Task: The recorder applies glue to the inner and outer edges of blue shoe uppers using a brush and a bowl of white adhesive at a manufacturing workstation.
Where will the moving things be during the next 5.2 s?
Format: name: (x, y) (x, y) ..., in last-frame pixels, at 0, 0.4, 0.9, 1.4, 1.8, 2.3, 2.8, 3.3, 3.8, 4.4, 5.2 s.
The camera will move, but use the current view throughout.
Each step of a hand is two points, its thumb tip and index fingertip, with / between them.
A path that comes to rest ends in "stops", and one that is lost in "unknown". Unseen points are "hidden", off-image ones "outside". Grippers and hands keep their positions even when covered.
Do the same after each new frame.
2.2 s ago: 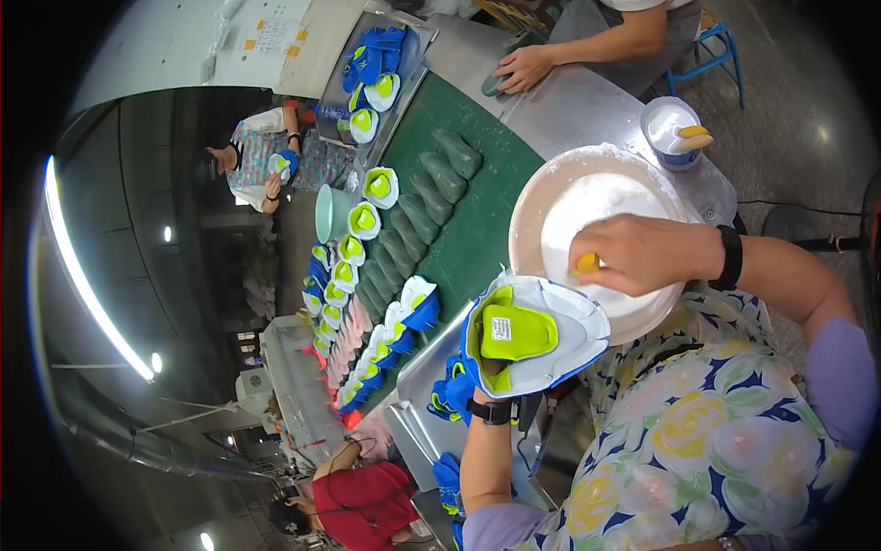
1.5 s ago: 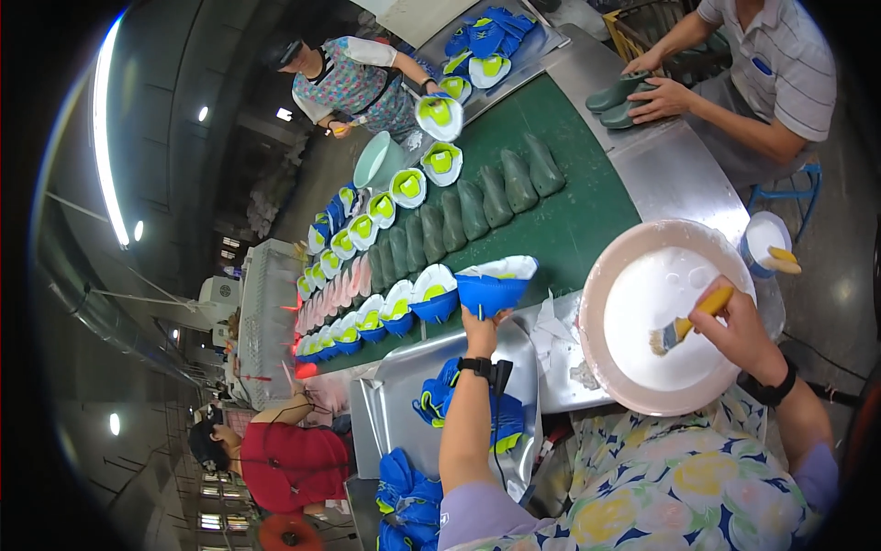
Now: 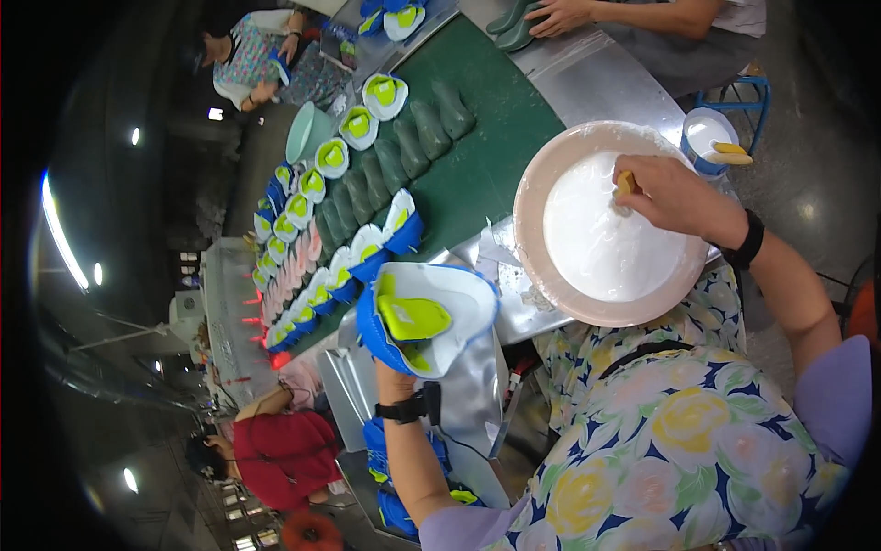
yellow-handled glue brush: (624, 189) (570, 164) (600, 196) (597, 217) (580, 248) (599, 250) (587, 206) (592, 202) (596, 198) (631, 177) (643, 163)
blue shoe upper with lime tongue: (427, 320) (512, 274) (481, 243) (469, 247) (516, 267) (575, 310) (575, 267) (595, 284) (583, 266) (583, 266) (533, 238)
left hand: (406, 323)/(398, 301) (474, 258)/(470, 230) (473, 267)/(452, 245) (457, 275)/(442, 252) (479, 257)/(482, 237) (543, 263)/(573, 249) (560, 251)/(598, 240) (562, 248)/(593, 234) (561, 245)/(587, 229) (521, 236)/(535, 212) (476, 221)/(481, 202)
right hand: (621, 208)/(622, 190) (572, 182)/(580, 161) (596, 185)/(604, 184) (588, 217)/(602, 214) (599, 249)/(581, 241) (593, 265)/(587, 242) (584, 225)/(588, 204) (618, 251)/(611, 244) (596, 218)/(600, 200) (638, 194)/(632, 177) (640, 164)/(653, 157)

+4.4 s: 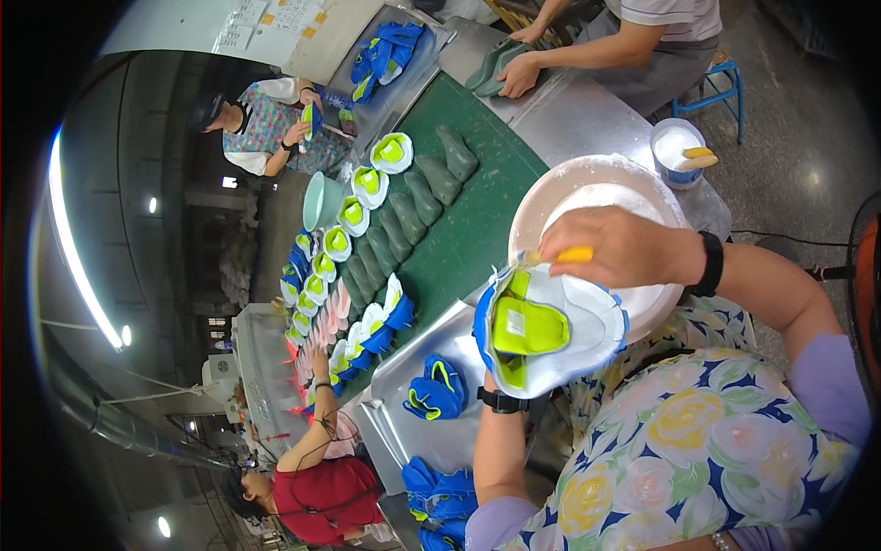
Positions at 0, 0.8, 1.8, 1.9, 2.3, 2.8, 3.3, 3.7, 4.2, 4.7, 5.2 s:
yellow-handled glue brush: (557, 256) (586, 225) (607, 216) (582, 242) (616, 226) (554, 193) (582, 219) (586, 240) (560, 260) (604, 204) (592, 192)
blue shoe upper with lime tongue: (548, 328) (507, 305) (411, 270) stops
blue shoe upper with lime tongue: (436, 388) (436, 388) (456, 379) (459, 378) (371, 403) (514, 298) (498, 280) (493, 279) (580, 318) (566, 298) (570, 293)
left hand: (489, 309)/(502, 283) (454, 297)/(459, 277) (428, 388)/(418, 372) (441, 390)/(430, 374) (359, 406)/(344, 397) (463, 294)/(473, 267) (458, 303)/(445, 278) (481, 285)/(448, 271) (538, 304)/(554, 286) (508, 301)/(521, 277) (507, 296)/(513, 272)
right hand: (565, 271)/(559, 256) (582, 228)/(596, 216) (605, 218)/(610, 213) (583, 250)/(588, 240) (616, 239)/(615, 223) (554, 207)/(564, 189) (572, 209)/(585, 210) (577, 244)/(593, 238) (559, 280)/(561, 254) (600, 225)/(603, 208) (597, 215)/(598, 195)

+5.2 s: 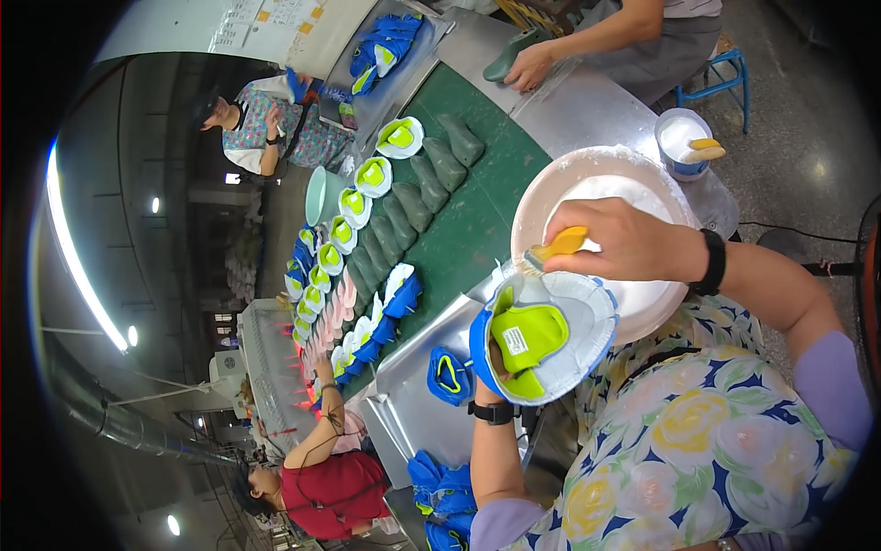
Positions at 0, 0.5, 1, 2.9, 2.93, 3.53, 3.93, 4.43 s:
yellow-handled glue brush: (557, 247) (608, 228) (625, 218) (578, 217) (577, 220) (582, 233) (596, 213) (563, 276)
blue shoe upper with lime tongue: (542, 335) (458, 275) (413, 274) stops
blue shoe upper with lime tongue: (449, 375) (449, 375) (449, 375) (511, 268) (513, 267) (499, 266) (522, 279) (591, 321)
left hand: (482, 331)/(490, 305) (453, 293)/(445, 282) (416, 340)/(404, 323) (481, 295)/(457, 273) (480, 295)/(456, 273) (473, 299)/(436, 282) (490, 288)/(482, 264) (552, 317)/(560, 292)
right hand: (561, 272)/(565, 248) (602, 226)/(618, 217) (620, 225)/(627, 215) (568, 224)/(593, 217) (566, 225)/(592, 217) (566, 239)/(589, 229) (591, 225)/(607, 206) (568, 298)/(570, 275)

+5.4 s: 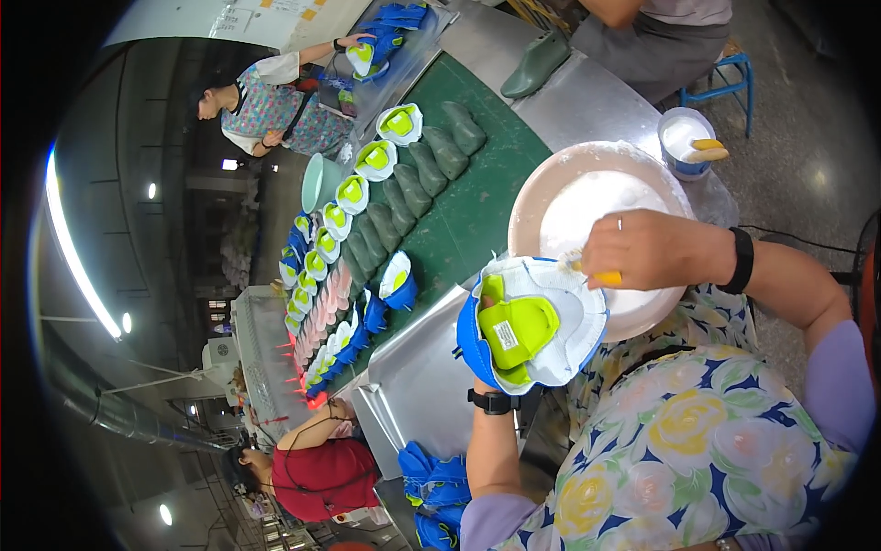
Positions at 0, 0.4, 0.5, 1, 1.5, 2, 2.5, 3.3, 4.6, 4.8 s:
yellow-handled glue brush: (595, 274) (598, 249) (603, 249) (614, 240) (626, 208) (656, 195) (640, 189) (621, 227) (596, 252) (601, 258)
blue shoe upper with lime tongue: (531, 324) (508, 313) (493, 307) (489, 302) (473, 278) (416, 247) (411, 254) stops
blue shoe upper with lime tongue: hidden hidden hidden hidden hidden hidden (420, 467) (492, 331) (432, 365) (414, 358)
blue shoe upper with lime tongue: hidden hidden hidden hidden hidden hidden hidden hidden (446, 326) (526, 340)
left hand: (481, 309)/(493, 282) (464, 304)/(485, 277) (469, 306)/(486, 281) (455, 312)/(463, 286) (453, 295)/(444, 278) (436, 265)/(416, 266) (440, 462)/(422, 489) (478, 351)/(461, 340) (418, 362)/(410, 342) (402, 354)/(394, 340)
right hand: (592, 290)/(593, 274) (590, 259)/(602, 236) (595, 265)/(609, 246) (608, 256)/(619, 238) (628, 216)/(630, 198) (661, 186)/(664, 181) (644, 173)/(645, 171) (623, 224)/(621, 211) (599, 269)/(598, 247) (615, 278)/(606, 257)

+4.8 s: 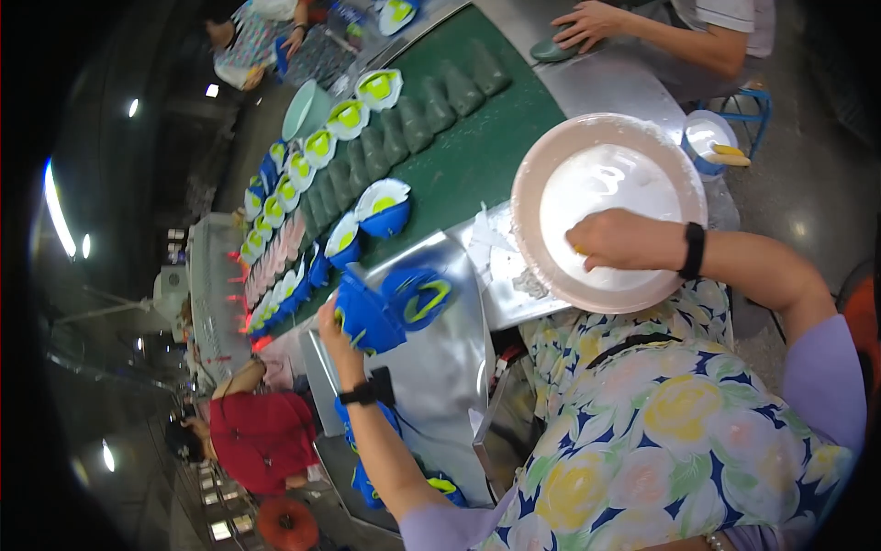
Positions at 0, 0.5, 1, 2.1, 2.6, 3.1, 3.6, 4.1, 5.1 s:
yellow-handled glue brush: (578, 247) (597, 178) (607, 160) (598, 203) (597, 252) (621, 197) (650, 197) (640, 158) (662, 173)
blue shoe upper with lime tongue: (366, 315) (437, 291) (482, 231) (482, 215) (563, 313) (565, 272) (555, 255) (496, 208) (418, 182)
left hand: (355, 310)/(348, 293) (373, 273)/(395, 257) (447, 229)/(457, 208) (435, 234)/(430, 205) (504, 257)/(533, 246) (491, 239)/(517, 222) (498, 230)/(509, 209) (470, 219)/(471, 206) (422, 248)/(414, 235)
right hand: (589, 269)/(584, 247) (597, 197)/(600, 172) (594, 177)/(611, 156) (585, 198)/(597, 198) (590, 274)/(595, 239) (620, 215)/(621, 194) (644, 214)/(641, 198) (636, 163)/(648, 152) (658, 175)/(664, 166)

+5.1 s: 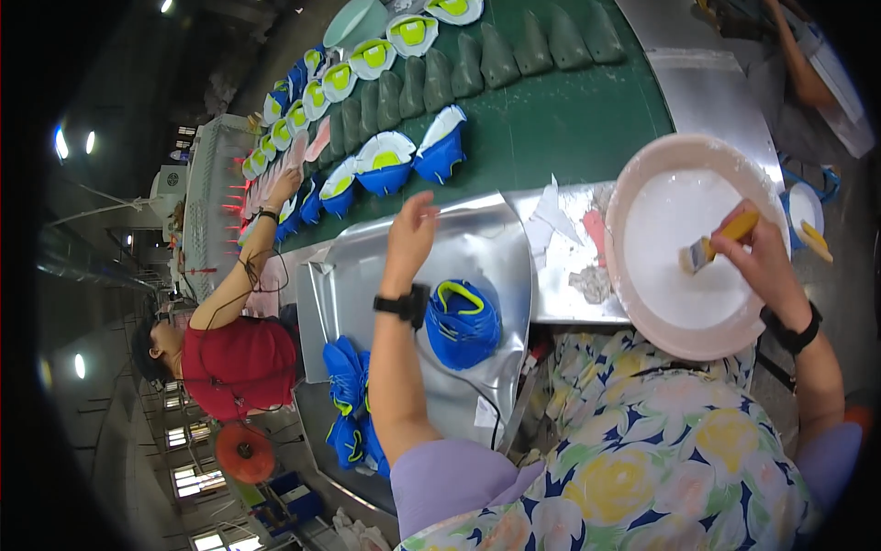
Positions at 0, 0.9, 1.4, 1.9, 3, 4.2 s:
yellow-handled glue brush: (719, 241) (745, 222) (768, 190) (723, 233) (734, 237) (777, 223)
blue shoe upper with lime tongue: (463, 322) (496, 285) (704, 231) (710, 219) (712, 301) (573, 163)
left hand: (429, 219)/(424, 201) (437, 261)/(440, 235) (581, 211)/(557, 164) (577, 210)/(540, 162) (599, 241)/(618, 223) (520, 178)/(512, 159)
right hand: (714, 241)/(723, 233) (737, 235)/(746, 219) (761, 199)/(770, 193) (721, 224)/(719, 228) (729, 249)/(735, 234) (779, 222)/(784, 220)

